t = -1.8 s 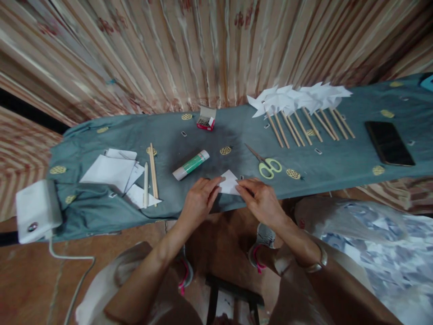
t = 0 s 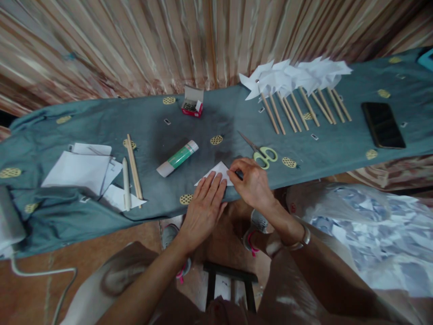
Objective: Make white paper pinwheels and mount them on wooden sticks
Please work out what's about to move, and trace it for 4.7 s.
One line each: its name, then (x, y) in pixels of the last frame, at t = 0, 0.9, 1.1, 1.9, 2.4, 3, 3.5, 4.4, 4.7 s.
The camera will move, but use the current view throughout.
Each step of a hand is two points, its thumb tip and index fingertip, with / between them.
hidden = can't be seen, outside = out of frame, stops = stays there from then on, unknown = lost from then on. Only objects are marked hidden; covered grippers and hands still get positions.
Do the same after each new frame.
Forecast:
white paper square: (217, 175) (220, 175) (222, 177) (220, 177) (216, 176) (219, 177) (224, 181) (222, 181) (222, 178)
left hand: (223, 201)/(226, 181) (222, 203)/(227, 182) (215, 203)/(219, 183) (199, 204)/(200, 186) (203, 198)/(204, 178) (207, 189)/(216, 183) (213, 194)/(218, 192) (216, 196)/(218, 181) (226, 209)/(233, 191)
right hand: (232, 171)/(230, 175) (230, 178)/(229, 168) (234, 180)/(233, 170) (238, 178)/(234, 172) (228, 180)/(228, 182) (234, 176)/(224, 178) (243, 188)/(231, 179) (233, 177)/(231, 173) (232, 177)/(230, 171)

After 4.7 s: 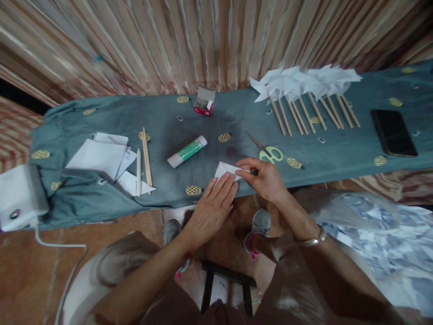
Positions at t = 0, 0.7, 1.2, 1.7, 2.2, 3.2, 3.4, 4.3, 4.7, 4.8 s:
white paper square: (227, 172) (227, 172) (227, 171) (228, 172) (227, 173) (224, 174) (218, 162) (205, 161) (199, 151) (197, 146)
green-handled scissors: (266, 151) (266, 151) (266, 151) (266, 151) (266, 151) (266, 151) (266, 151) (263, 150) (249, 150) (245, 151)
left hand: (229, 202)/(237, 185) (227, 200)/(233, 181) (228, 201)/(232, 181) (227, 202)/(231, 181) (210, 206)/(217, 187) (200, 208)/(207, 189) (193, 188)/(191, 168) (199, 168)/(197, 177) (191, 158)/(191, 166) (188, 152)/(189, 161)
right hand: (236, 172)/(235, 167) (236, 170)/(234, 165) (236, 170)/(234, 166) (237, 172)/(238, 160) (251, 171)/(245, 163) (240, 172)/(237, 172) (235, 166)/(233, 166) (265, 155)/(264, 150) (255, 157)/(255, 152) (250, 158)/(249, 152)

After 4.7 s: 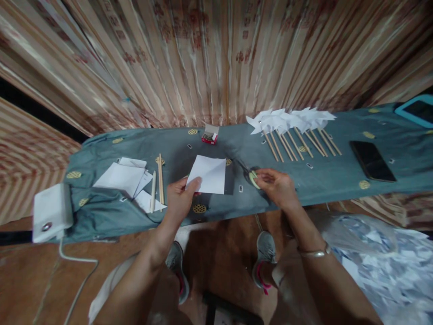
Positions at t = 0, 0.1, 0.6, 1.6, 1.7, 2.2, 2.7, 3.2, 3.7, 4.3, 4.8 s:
white paper square: (208, 174) (206, 170) (200, 162) (208, 166) (208, 166) (208, 167) (208, 168) (211, 170) (211, 169) (211, 170) (208, 169)
green-handled scissors: (249, 173) (245, 175) (232, 197) (230, 198) stops
left hand: (202, 180)/(201, 187) (200, 175)/(200, 182) (195, 165)/(195, 168) (202, 171)/(203, 175) (202, 172)/(203, 175) (201, 173)/(203, 175) (202, 172)/(203, 176) (205, 174)/(206, 178) (204, 174)/(206, 177) (205, 175)/(207, 177) (202, 173)/(203, 176)
right hand: (254, 179)/(254, 175) (249, 180)/(249, 175) (234, 206)/(223, 200) (231, 206)/(221, 201) (231, 206)/(221, 201) (229, 208)/(222, 202) (229, 210)/(223, 201) (229, 210)/(224, 201) (228, 211)/(224, 202) stops

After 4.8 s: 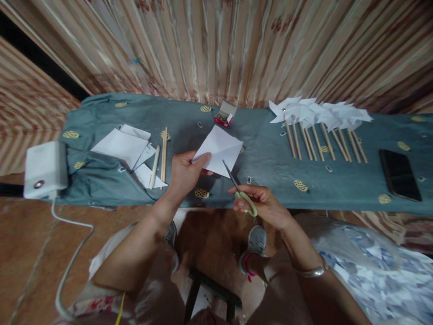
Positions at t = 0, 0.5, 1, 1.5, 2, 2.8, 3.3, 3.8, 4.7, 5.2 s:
white paper square: (219, 151) (232, 169) (242, 159) (236, 151) (233, 153) (219, 143) (222, 144) stops
green-handled scissors: (238, 190) (282, 164) (272, 161) (260, 157) (257, 161) (235, 188) stops
left hand: (212, 155)/(211, 159) (223, 170)/(220, 173) (238, 164)/(239, 164) (247, 167)/(239, 172) (241, 164)/(234, 169) (224, 158)/(221, 159) (227, 161)/(224, 160) stops
right hand: (235, 203)/(228, 194) (264, 177)/(267, 165) (252, 173)/(260, 163) (241, 164)/(251, 157) (242, 166)/(245, 162) (230, 196)/(225, 194) (231, 194)/(225, 194) stops

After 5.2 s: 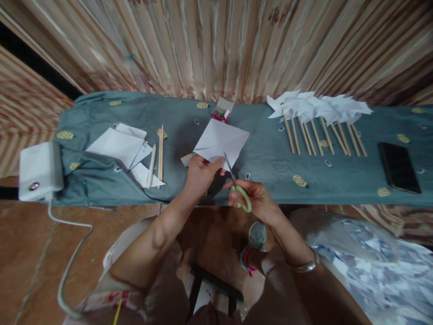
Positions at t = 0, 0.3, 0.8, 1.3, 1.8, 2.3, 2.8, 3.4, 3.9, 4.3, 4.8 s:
white paper square: (222, 143) (223, 143) (225, 145) (225, 145) (225, 146) (225, 146) (226, 146) (226, 147) (214, 140) (229, 151) (246, 173)
green-handled scissors: (235, 184) (235, 184) (236, 183) (236, 184) (236, 183) (236, 184) (236, 183) (236, 184) (241, 187) (273, 162) (273, 159)
left hand: (227, 159)/(222, 160) (228, 160)/(224, 163) (228, 161)/(224, 165) (229, 162)/(224, 168) (229, 162)/(225, 166) (229, 162)/(225, 166) (230, 162)/(225, 166) (230, 163)/(226, 166) (220, 156)/(216, 156) (225, 164)/(223, 168) (240, 179)/(238, 181)
right hand: (229, 194)/(226, 191) (229, 194)/(227, 191) (229, 192)/(228, 190) (228, 194)/(228, 191) (227, 195)/(228, 190) (227, 194)/(229, 191) (227, 194)/(228, 190) (228, 193)/(230, 191) (236, 198)/(234, 195) (264, 167)/(258, 164) (253, 169)/(259, 162)

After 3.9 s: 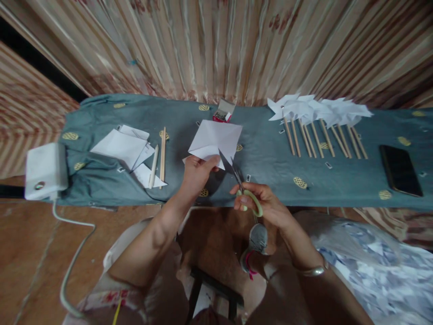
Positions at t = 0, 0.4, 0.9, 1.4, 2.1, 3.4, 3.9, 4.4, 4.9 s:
white paper square: (216, 142) (230, 153) (246, 174) (256, 164) (234, 158) (214, 144) stops
green-handled scissors: (242, 188) (273, 164) (273, 160) (284, 158) (262, 154) (236, 185) stops
left hand: (221, 157)/(218, 157) (226, 165)/(224, 169) (241, 180)/(239, 182) (235, 174)/(233, 180) (234, 159)/(233, 163) (208, 147)/(214, 145) (208, 146)/(214, 144) (208, 149)/(215, 147) (207, 148)/(215, 148)
right hand: (237, 198)/(234, 196) (265, 168)/(259, 166) (254, 170)/(259, 163) (262, 161)/(269, 157) (243, 156)/(250, 156) (231, 194)/(227, 195) (233, 194)/(228, 194) (231, 196)/(229, 196) (229, 200)/(229, 197)

